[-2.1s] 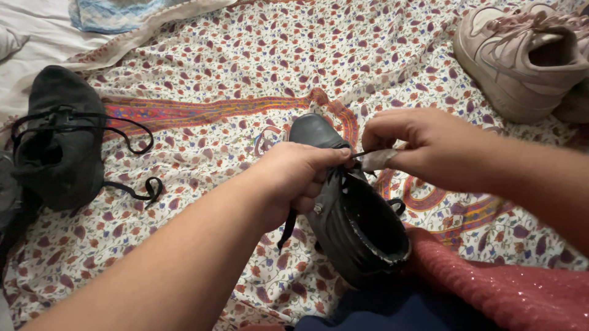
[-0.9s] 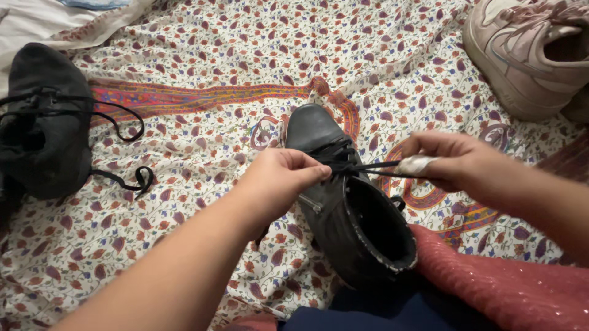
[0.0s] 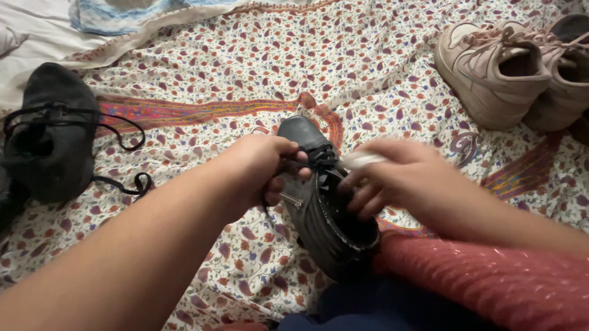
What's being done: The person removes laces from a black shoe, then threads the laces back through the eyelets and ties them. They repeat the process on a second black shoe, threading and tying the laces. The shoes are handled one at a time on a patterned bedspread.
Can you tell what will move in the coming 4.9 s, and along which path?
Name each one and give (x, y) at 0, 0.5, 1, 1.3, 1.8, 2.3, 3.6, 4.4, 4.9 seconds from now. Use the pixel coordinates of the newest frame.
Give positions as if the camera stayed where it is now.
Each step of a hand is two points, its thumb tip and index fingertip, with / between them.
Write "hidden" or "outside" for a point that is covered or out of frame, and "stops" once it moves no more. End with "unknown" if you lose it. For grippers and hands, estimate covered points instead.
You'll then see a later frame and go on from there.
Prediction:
black leather ankle boot with laces: (324, 200) (321, 188) (325, 197) (327, 200) (332, 196) (332, 202) (336, 209) (334, 204) (333, 201)
left hand: (293, 148)/(301, 160) (295, 155)/(303, 168) (310, 166)/(316, 181) (301, 158)/(302, 179) (325, 162)/(325, 180) (315, 165)/(310, 176) (320, 172)/(312, 166) (313, 158)/(301, 171) (315, 159)/(322, 174)
right hand: (353, 162)/(345, 167) (328, 165)/(309, 176) (326, 164)/(316, 176) (364, 163)/(345, 177) (399, 162)/(400, 162) (308, 134)/(301, 127) (332, 166)/(325, 175) (340, 172)/(337, 161) (341, 161)/(349, 168)

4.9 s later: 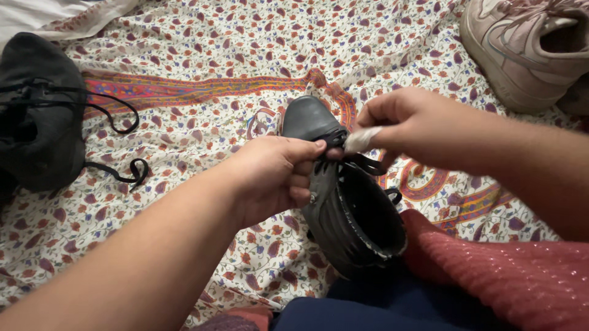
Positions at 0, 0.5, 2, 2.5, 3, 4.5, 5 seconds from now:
left hand: (322, 143)/(329, 160) (320, 135)/(330, 152) (284, 169)/(276, 172) (315, 146)/(322, 155) (327, 159)/(338, 169) (319, 160)/(309, 155) (320, 152)/(306, 161)
right hand: (350, 146)/(359, 153) (369, 127)/(369, 128) (416, 137)/(409, 139) (377, 180)/(377, 166) (320, 141)/(313, 134) (335, 157)/(329, 155) (342, 144)/(350, 128)

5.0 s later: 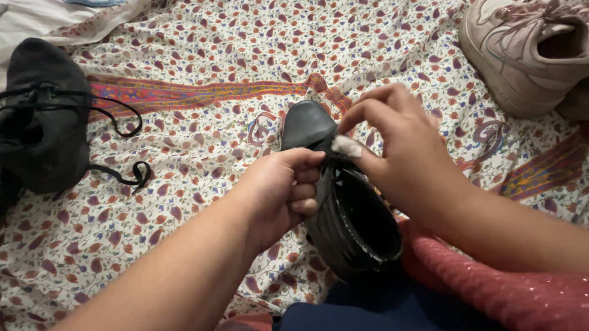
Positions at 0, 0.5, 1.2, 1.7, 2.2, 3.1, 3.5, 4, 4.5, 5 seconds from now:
black leather ankle boot with laces: (341, 195) (344, 195) (343, 195) (342, 195) (347, 197) (335, 173) (334, 123) (333, 108) (331, 99) (296, 107)
left hand: (321, 153)/(307, 163) (326, 158)/(320, 168) (329, 146)/(333, 159) (323, 148)/(326, 166) (320, 164)/(321, 174) (326, 202)/(318, 211) (325, 182)/(311, 146) (314, 164)/(310, 132) (311, 166)/(309, 129) (289, 179)/(295, 156)
right hand: (343, 147)/(351, 130) (348, 164)/(338, 150) (347, 163)/(345, 150) (353, 155)/(357, 144) (378, 168)/(376, 156) (375, 191)/(381, 188) (384, 178)/(381, 146) (372, 162)/(373, 143) (374, 161)/(369, 146) (349, 157)/(351, 148)

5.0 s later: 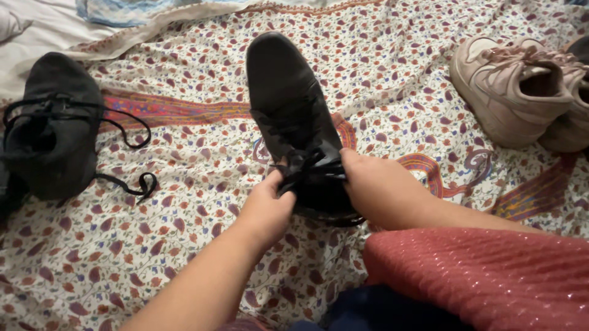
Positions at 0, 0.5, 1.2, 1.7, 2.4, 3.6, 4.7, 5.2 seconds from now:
black leather ankle boot with laces: (299, 131) (355, 126) (313, 132) (319, 130) (314, 136) (309, 132) (459, 105) (468, 97)
loose black shoelace: (341, 222) (341, 222) (341, 222) (341, 222) (341, 222) (341, 222) (341, 222) (356, 214)
left hand: (290, 198)/(296, 176) (340, 179)/(332, 145) (303, 186)/(305, 164) (310, 182)/(311, 166) (312, 182)/(311, 160) (314, 181)/(314, 162) (320, 226)/(300, 202) (338, 223)/(330, 185)
right hand: (348, 179)/(350, 171) (390, 183)/(376, 167) (360, 176)/(352, 166) (364, 173)/(357, 162) (362, 174)/(355, 166) (364, 174)/(358, 166) (460, 118)/(459, 110) (483, 100)/(481, 95)

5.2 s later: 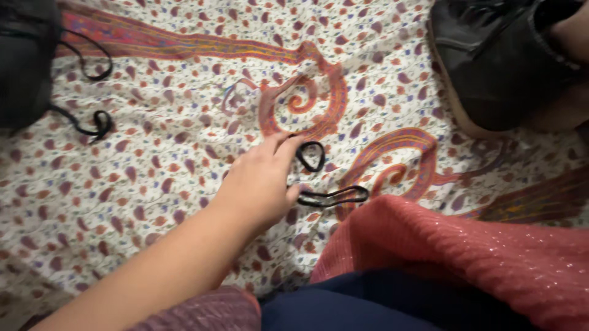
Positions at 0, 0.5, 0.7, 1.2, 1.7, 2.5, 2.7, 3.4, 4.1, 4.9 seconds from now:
black leather ankle boot with laces: (502, 64) (500, 65) (475, 67) stops
loose black shoelace: (315, 179) (197, 142) (165, 161) (241, 175) (137, 211) (152, 155) (194, 165) (348, 176) (370, 159) (377, 175)
worn black low-top sneaker: outside outside outside outside outside outside outside (273, 121) (314, 185) (321, 199)
left hand: (294, 185)/(293, 142) (199, 70)/(197, 85) (245, 21)/(276, 40) (146, 219)/(159, 245) (133, 197)/(146, 208) outside outside (298, 196)/(277, 154) (268, 168)/(264, 169) (280, 197)/(276, 173)
right hand: (510, 67)/(511, 59) (479, 47)/(470, 38) (362, 78)/(355, 70) (338, 150)/(333, 152) (155, 227)/(153, 207) (157, 183)/(157, 171) (183, 196)/(194, 175) (316, 154)/(322, 149) (355, 190)/(373, 159) (362, 210)/(374, 183)

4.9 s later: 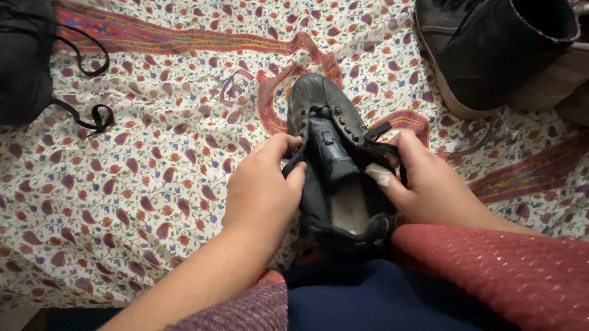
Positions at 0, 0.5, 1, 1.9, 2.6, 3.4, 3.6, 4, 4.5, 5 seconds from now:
loose black shoelace: (388, 140) (386, 134) (378, 128) (336, 143) (350, 146) (389, 145) (321, 179) (300, 212) (289, 167) (311, 154)
worn black low-top sneaker: (339, 165) (338, 162) (339, 161) outside (175, 106) (293, 165) stops
left hand: (300, 166)/(294, 144) (296, 162)/(291, 148) (307, 171)/(309, 151) outside (122, 107)/(129, 74) (242, 155)/(242, 135) (271, 184)/(283, 118) (245, 180)/(244, 184) (265, 146)/(261, 149) (265, 128)/(266, 93)
right hand: (376, 174)/(385, 149) (379, 174)/(388, 154) (374, 174)/(387, 154) (327, 180)/(354, 149) (357, 103)/(348, 122) (386, 100)/(358, 103) (319, 168)/(308, 183) (317, 205)/(294, 171) (306, 188)/(297, 180) (312, 144)/(306, 144)

